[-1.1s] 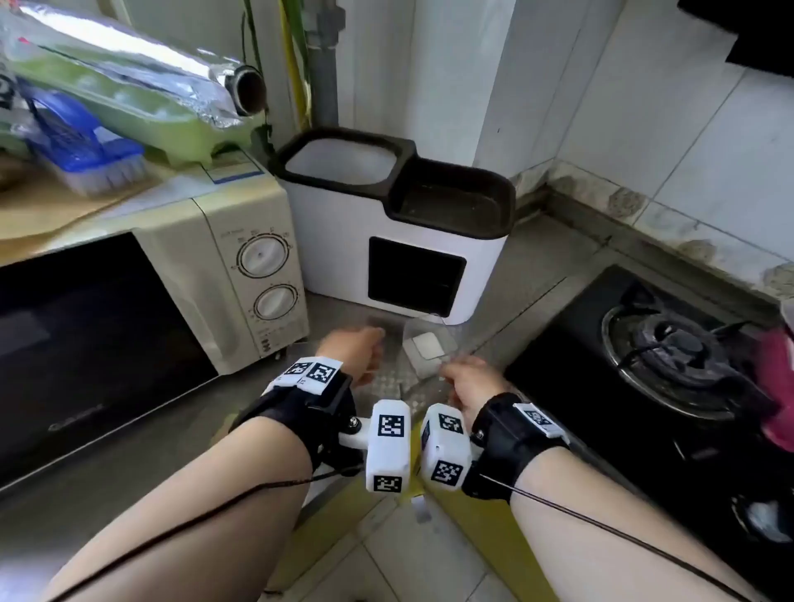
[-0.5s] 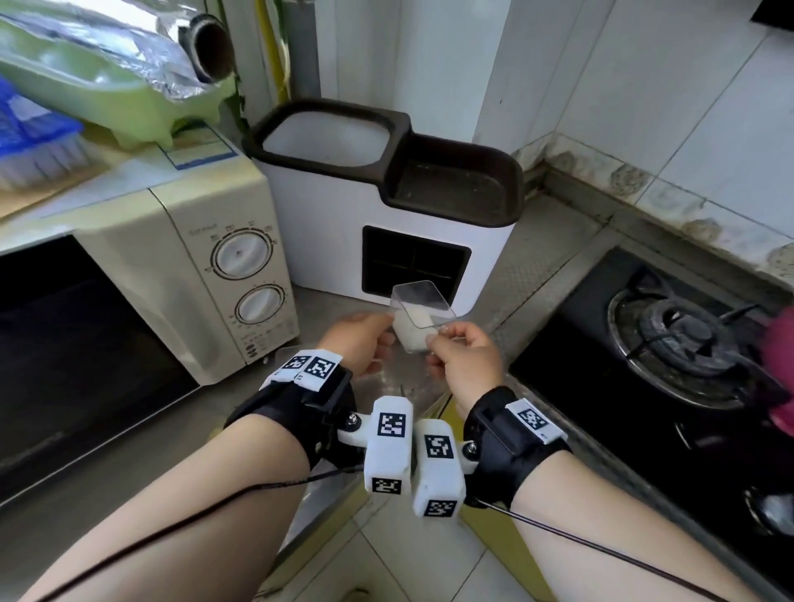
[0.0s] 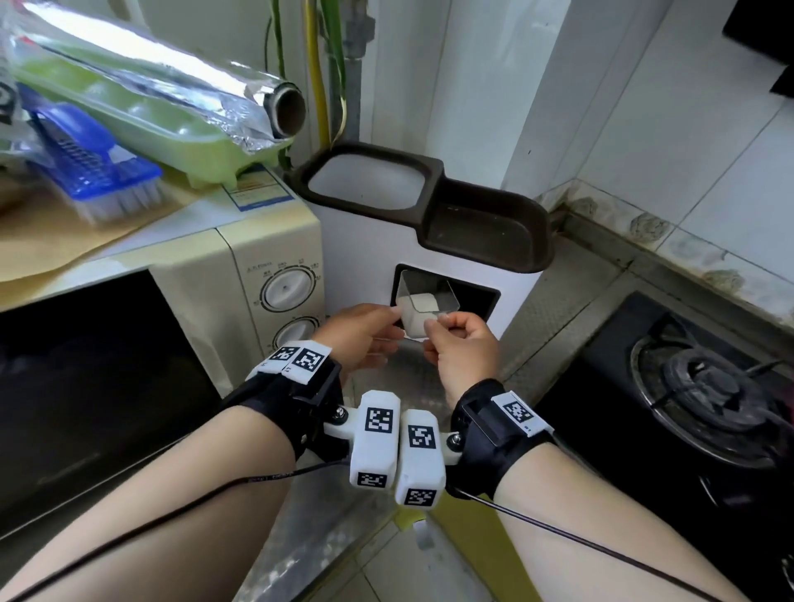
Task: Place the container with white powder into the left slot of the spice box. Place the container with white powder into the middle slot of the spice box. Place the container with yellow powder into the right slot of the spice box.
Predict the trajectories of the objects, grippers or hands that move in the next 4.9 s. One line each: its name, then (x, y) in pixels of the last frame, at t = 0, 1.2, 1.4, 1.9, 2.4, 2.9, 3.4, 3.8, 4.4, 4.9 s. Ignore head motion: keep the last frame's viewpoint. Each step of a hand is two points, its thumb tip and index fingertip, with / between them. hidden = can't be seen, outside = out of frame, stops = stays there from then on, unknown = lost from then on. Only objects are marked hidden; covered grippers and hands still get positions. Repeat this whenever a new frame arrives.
clear container with white powder: (424, 304) (423, 286) stops
clear container with white powder: hidden (333, 416) (333, 416) (385, 408) (465, 326) (469, 301) stops
clear container with yellow powder: hidden hidden hidden hidden hidden hidden hidden hidden (243, 507) (286, 491)
left hand: (399, 304)/(405, 312) (322, 365)/(329, 376) (331, 380)/(323, 387) (380, 388)/(373, 384) (453, 357)/(459, 365) (464, 339)/(480, 314) (451, 322)/(438, 299) (403, 342)/(402, 322) (197, 467)/(204, 451) (265, 469)/(272, 485)
right hand: (426, 321)/(434, 323) (387, 388)/(388, 364) (381, 433)/(376, 414) (397, 417)/(404, 417) (463, 353)/(473, 359) (463, 337)/(459, 303) (455, 342)/(475, 304) (423, 352)/(424, 331) (307, 441)/(304, 419) (329, 492)/(331, 471)

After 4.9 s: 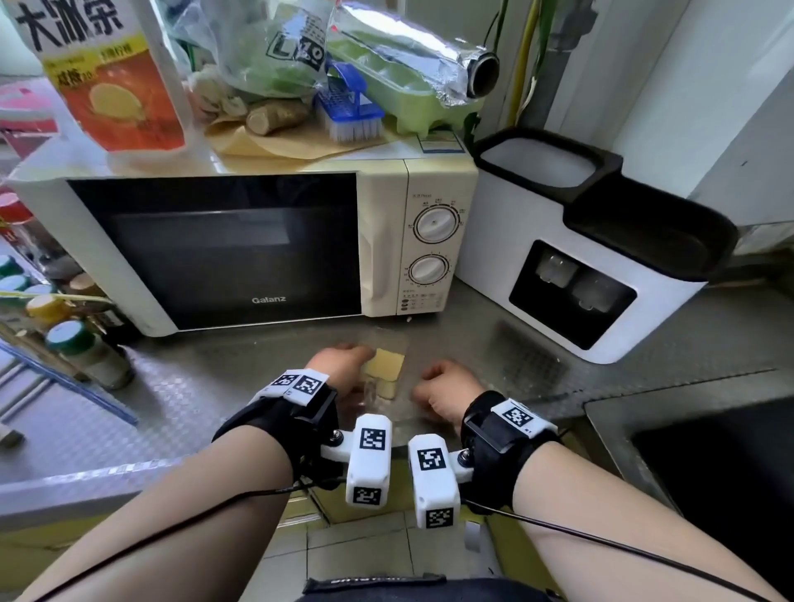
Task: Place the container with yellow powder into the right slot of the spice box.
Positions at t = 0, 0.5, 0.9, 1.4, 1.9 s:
clear container with yellow powder: (382, 371) (446, 357) (493, 329) (541, 305) (537, 292)
left hand: (374, 350)/(374, 362) (436, 347)/(436, 356) (480, 335)/(481, 340) (525, 314)/(529, 319) (509, 303)/(516, 295)
right hand: (410, 397)/(418, 381) (442, 383)/(451, 383) (499, 344)/(502, 343) (536, 318)/(537, 322) (509, 318)/(528, 291)

